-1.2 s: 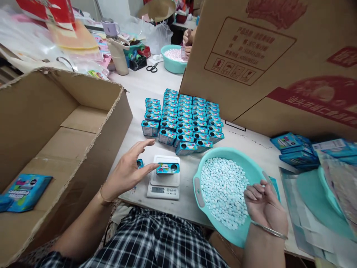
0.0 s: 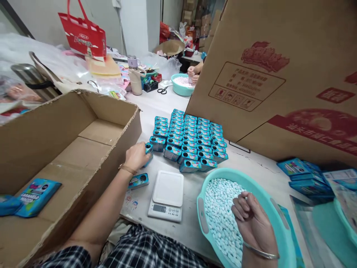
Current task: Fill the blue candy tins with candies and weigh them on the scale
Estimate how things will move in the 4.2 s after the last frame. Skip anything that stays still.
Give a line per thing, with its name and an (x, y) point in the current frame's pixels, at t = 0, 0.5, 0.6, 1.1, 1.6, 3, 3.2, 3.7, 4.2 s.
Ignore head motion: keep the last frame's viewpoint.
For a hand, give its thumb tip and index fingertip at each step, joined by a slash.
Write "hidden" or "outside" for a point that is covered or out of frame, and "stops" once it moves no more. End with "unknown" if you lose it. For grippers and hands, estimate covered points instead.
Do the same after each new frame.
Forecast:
blue candy tin: (148, 148) (157, 147) stops
blue candy tin: (139, 181) (139, 181) (139, 181) (140, 182) (170, 186) stops
left hand: (151, 153)/(147, 148) (160, 143)/(149, 139) (159, 142)/(148, 138) (141, 186)/(142, 177) (169, 192)/(173, 175) (174, 193)/(175, 176) (173, 193)/(175, 176) (171, 194)/(174, 177) (170, 190)/(172, 165)
right hand: (247, 194)/(242, 196) (248, 196)/(243, 197) (250, 197)/(245, 199) (241, 203)/(239, 201) (215, 204)/(214, 206) (198, 160)/(193, 166) (185, 171)/(183, 178) (178, 185)/(180, 188) (259, 197)/(258, 199)

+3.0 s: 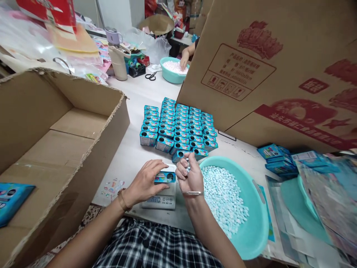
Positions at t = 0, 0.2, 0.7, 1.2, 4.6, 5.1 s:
blue candy tin: (165, 178) (164, 178) (164, 178) (164, 179) (147, 144) (147, 144)
blue candy tin: (12, 203) (12, 203) (12, 203) (12, 203) (38, 198) (31, 168)
blue candy tin: outside outside outside outside (21, 213) (21, 178)
left hand: (168, 186)/(169, 168) (167, 186)/(169, 169) (166, 187)/(168, 169) (164, 184)/(165, 158) (38, 211)/(40, 196) (32, 196)/(34, 166)
right hand: (192, 152)/(187, 157) (179, 164)/(178, 170) (172, 177)/(174, 180) (248, 182)/(246, 183) unknown

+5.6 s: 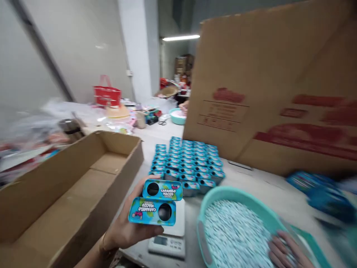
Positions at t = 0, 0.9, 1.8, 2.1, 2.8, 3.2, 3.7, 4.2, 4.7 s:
blue candy tin: (162, 190) (264, 239) (212, 184) (216, 196) (240, 217) (244, 213) (246, 206) (253, 206) (252, 208)
blue candy tin: (152, 211) (229, 212) (201, 187) (206, 197) (235, 220) (241, 218) (242, 212) (248, 214) (249, 217)
left hand: (161, 228)/(159, 178) (228, 194)/(230, 192) (208, 182)/(206, 177) (213, 193)/(209, 184) (232, 228)/(237, 215) (244, 226)/(244, 202) (246, 222)/(242, 196) (253, 224)/(248, 199) (248, 225)/(247, 202)
right hand: (282, 229)/(278, 235) (276, 255)/(278, 231) (227, 244)/(222, 226) (209, 230)/(206, 218) (269, 221)/(263, 219) (268, 203)/(259, 207) (267, 197)/(263, 200) (268, 199)/(265, 199) (273, 202)/(267, 203)

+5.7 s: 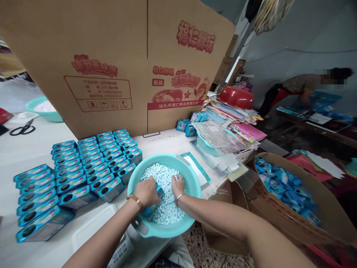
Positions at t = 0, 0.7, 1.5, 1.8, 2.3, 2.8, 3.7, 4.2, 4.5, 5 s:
blue candy tin: (159, 191) (154, 180) (156, 175) (157, 177) (157, 173) (158, 171) (158, 188) (114, 220) (78, 243) (86, 241)
blue candy tin: (157, 197) (153, 186) (156, 184) (156, 185) (157, 182) (158, 180) (159, 203) (105, 247) outside outside
left hand: (157, 198)/(154, 184) (157, 188)/(149, 176) (157, 187)/(152, 169) (156, 190)/(154, 172) (156, 190)/(154, 172) (157, 191)/(155, 174) (161, 211)/(154, 182) (115, 258)/(111, 210) outside/(72, 233) outside/(71, 235)
right hand: (173, 175)/(175, 173) (159, 158)/(157, 160) (161, 160)/(160, 162) (160, 162)/(160, 166) (161, 162)/(160, 166) (162, 162)/(161, 166) (169, 165)/(165, 170) (166, 171)/(167, 174) (157, 184)/(156, 177) (146, 182)/(145, 179)

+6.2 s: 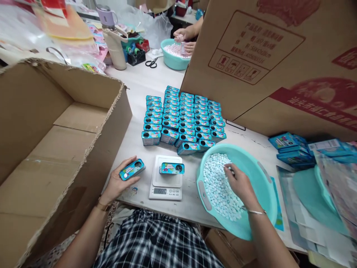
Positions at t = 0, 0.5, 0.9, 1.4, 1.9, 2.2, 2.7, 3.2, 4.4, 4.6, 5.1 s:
blue candy tin: (172, 169) (172, 169) (237, 174) (264, 184) (233, 173) (174, 165) (170, 169) (170, 169) (166, 169) stops
left hand: (139, 175)/(135, 158) (172, 183)/(163, 159) (227, 180)/(240, 155) (252, 187)/(277, 170) (223, 176)/(229, 162) (171, 170)/(168, 158) (148, 180)/(130, 149) (156, 171)/(149, 147) (163, 178)/(163, 155) (162, 179)/(162, 156) (160, 179)/(160, 155)
right hand: (225, 169)/(222, 167) (232, 169)/(227, 166) (264, 175)/(251, 167) (259, 176)/(258, 173) (245, 179)/(249, 176) (243, 183)/(249, 178) (262, 189)/(266, 192) (259, 184)/(261, 186) (180, 166)/(174, 165) (175, 167)/(170, 166) (215, 156)/(216, 155)

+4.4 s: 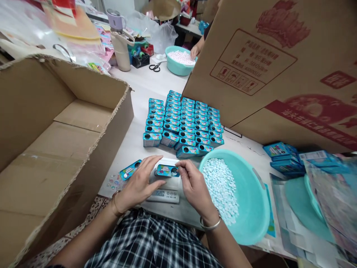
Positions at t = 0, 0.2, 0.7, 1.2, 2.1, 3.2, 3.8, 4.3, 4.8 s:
blue candy tin: (167, 171) (166, 171) (167, 172) (170, 172) (154, 142) (150, 141) stops
blue candy tin: (131, 170) (131, 170) (131, 170) (131, 170) (131, 170) (131, 170) (130, 172) (131, 170) (160, 171)
blue candy tin: (170, 138) (170, 138) (170, 138) (170, 138) (170, 138) (170, 138) (167, 145) stops
left hand: (164, 180)/(165, 157) (162, 181)/(164, 158) (161, 180)/(162, 157) (166, 178)/(168, 155) (156, 148)/(154, 139) (173, 155)/(162, 133) (136, 170)/(114, 154) (138, 172)/(132, 164) (168, 178)/(165, 166)
right hand: (181, 168)/(175, 167) (176, 169)/(171, 168) (215, 160)/(216, 160) (231, 173)/(233, 169) (233, 172)/(230, 173) (245, 183)/(239, 182) (177, 149)/(172, 138) (185, 145)/(184, 138) (206, 179)/(205, 176)

